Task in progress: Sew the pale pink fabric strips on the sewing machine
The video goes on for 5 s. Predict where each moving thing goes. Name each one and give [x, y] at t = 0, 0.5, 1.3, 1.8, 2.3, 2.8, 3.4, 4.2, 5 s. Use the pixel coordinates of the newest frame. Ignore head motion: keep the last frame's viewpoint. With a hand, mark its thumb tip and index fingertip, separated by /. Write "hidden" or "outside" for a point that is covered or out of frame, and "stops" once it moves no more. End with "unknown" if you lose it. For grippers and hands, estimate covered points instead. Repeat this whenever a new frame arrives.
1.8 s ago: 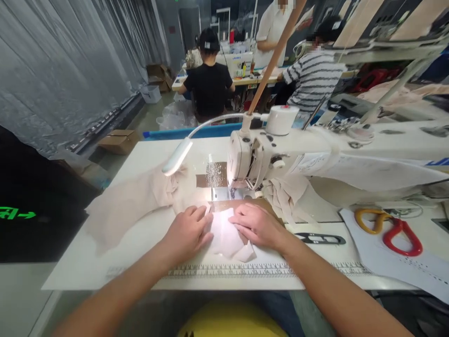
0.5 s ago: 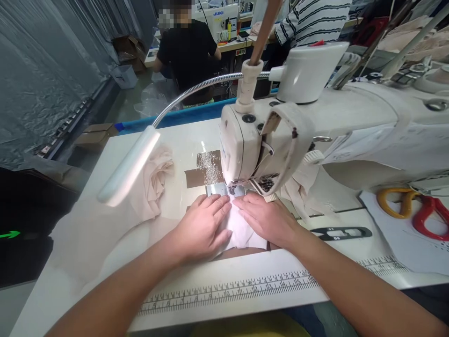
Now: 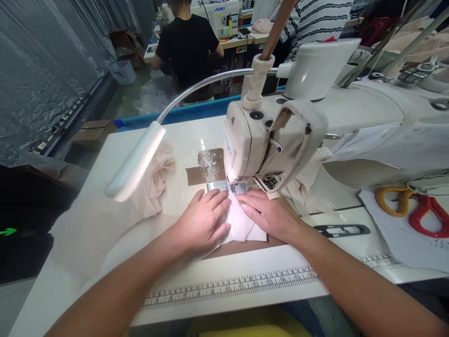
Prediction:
pale pink fabric piece: [236, 222] [226, 223] [228, 223] [226, 222] [227, 223] [233, 227] stops
left hand: [229, 225]/[232, 201] [202, 247]/[221, 241] [187, 237]/[207, 232] [182, 235]/[203, 233] [170, 239]/[186, 236] [230, 218]/[238, 213] [229, 211]/[228, 211] [231, 212]/[236, 203] [233, 212]/[237, 202]
right hand: [245, 203]/[236, 200] [264, 230]/[268, 238] [293, 254]/[297, 266] [267, 249]/[257, 250] [302, 282]/[298, 286] [248, 215]/[242, 218] [245, 212]/[243, 218] [244, 213]/[236, 209] [245, 212]/[241, 213]

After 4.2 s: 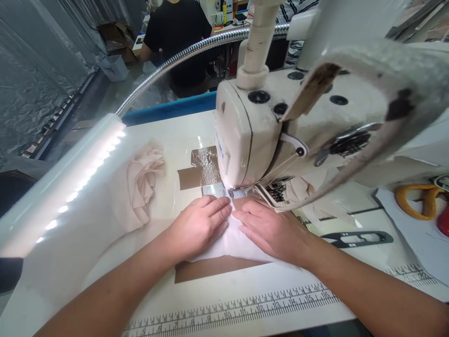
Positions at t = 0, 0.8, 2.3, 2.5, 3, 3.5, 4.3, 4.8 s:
pale pink fabric piece: [230, 240] [231, 240] [232, 236] [233, 236] [232, 237] [233, 234] [234, 232] [234, 225]
left hand: [228, 222]/[234, 210] [231, 222]/[236, 209] [228, 219]/[229, 213] [229, 218]/[231, 206] [228, 218]/[229, 203] [232, 223]/[229, 201] [231, 230]/[233, 211] [230, 231]/[233, 208]
right hand: [244, 223]/[235, 217] [245, 221]/[241, 221] [245, 212]/[235, 212] [245, 209]/[242, 216] [248, 210]/[240, 211] [248, 211]/[242, 211] [252, 216]/[237, 214] [248, 213]/[238, 212]

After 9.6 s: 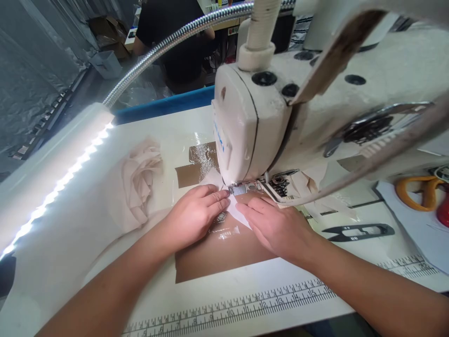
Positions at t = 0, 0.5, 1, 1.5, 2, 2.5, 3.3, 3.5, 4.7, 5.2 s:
pale pink fabric piece: [217, 183] [215, 187] [206, 193] [203, 190] [203, 188] [202, 190] [201, 186] [200, 185] [201, 181] [201, 178]
left hand: [221, 210]/[231, 203] [203, 216]/[219, 208] [178, 215]/[195, 203] [251, 250]/[249, 217] [248, 250]/[247, 218] [249, 248]/[247, 218] [239, 234]/[235, 207] [239, 234]/[235, 208] [235, 232]/[232, 203] [236, 231]/[232, 201]
right hand: [253, 210]/[241, 210] [257, 207]/[242, 208] [289, 235]/[269, 231] [282, 230]/[263, 223] [283, 229]/[263, 224] [285, 231]/[259, 223] [284, 233]/[256, 223] [285, 234]/[256, 222] [279, 233]/[252, 220] [274, 232]/[252, 222]

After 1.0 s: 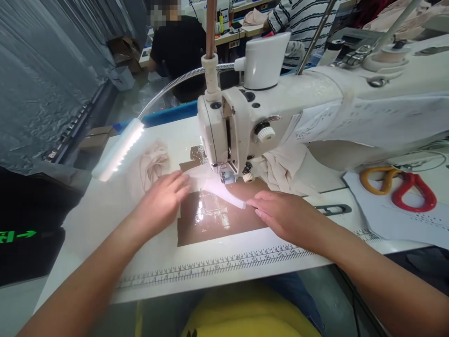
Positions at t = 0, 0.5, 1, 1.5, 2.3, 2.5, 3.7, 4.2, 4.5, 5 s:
pale pink fabric piece: [201, 179] [200, 178] [200, 177] [200, 178] [199, 176] [198, 175] [199, 172] [199, 170] [199, 169] [198, 166]
left hand: [181, 194]/[194, 188] [235, 221]/[235, 199] [232, 221]/[234, 199] [233, 219]/[234, 200] [226, 209]/[225, 192] [226, 210]/[225, 192] [223, 208]/[223, 189] [224, 208]/[223, 187] [223, 207]/[222, 185] [220, 203]/[221, 181]
right hand: [262, 209]/[250, 208] [260, 207]/[247, 204] [260, 207]/[247, 205] [262, 209]/[243, 204] [261, 210]/[241, 204] [263, 212]/[241, 204] [257, 210]/[238, 202] [254, 210]/[238, 203] [252, 209]/[238, 204] [243, 206]/[233, 202]

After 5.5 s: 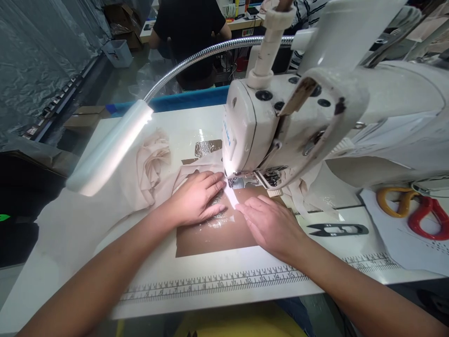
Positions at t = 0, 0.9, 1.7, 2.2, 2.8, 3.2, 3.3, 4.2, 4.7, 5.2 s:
pale pink fabric piece: [204, 164] [205, 162] [205, 163] [206, 162] [200, 166] [181, 190] [184, 213] [225, 254] [219, 245] [221, 243]
left hand: [226, 208]/[227, 183] [227, 206]/[229, 184] [227, 211]/[233, 193] [227, 207]/[232, 191] [220, 195]/[226, 179] [183, 211]/[194, 203] [181, 236]/[193, 222] [230, 262]/[240, 250] [224, 205]/[227, 194] [226, 200]/[226, 191]
right hand: [250, 212]/[239, 211] [244, 205]/[231, 197] [246, 194]/[234, 193] [239, 198]/[229, 195] [241, 196]/[230, 194] [247, 199]/[233, 192] [246, 201]/[232, 194] [245, 209]/[230, 206] [244, 205]/[228, 199] [244, 201]/[228, 195]

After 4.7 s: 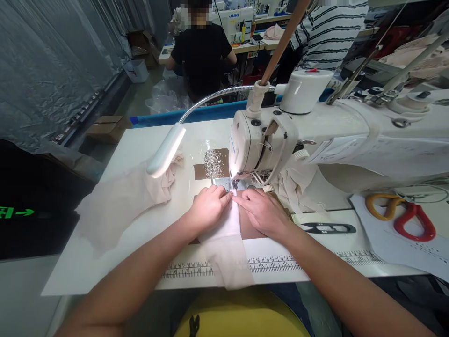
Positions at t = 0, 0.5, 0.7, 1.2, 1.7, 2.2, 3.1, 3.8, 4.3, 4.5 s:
left hand: [230, 202]/[232, 194] [231, 198]/[232, 191] [232, 199]/[231, 194] [232, 207]/[238, 201] [230, 207]/[238, 200] [230, 208]/[237, 201] [234, 204]/[231, 203] [231, 199]/[232, 198] [230, 205]/[238, 199] [229, 206]/[238, 199]
right hand: [246, 203]/[233, 198] [246, 200]/[233, 195] [247, 201]/[234, 197] [253, 223]/[241, 218] [252, 223]/[241, 219] [250, 224]/[240, 219] [253, 204]/[243, 203] [249, 203]/[239, 203] [254, 203]/[239, 201] [253, 202]/[240, 202]

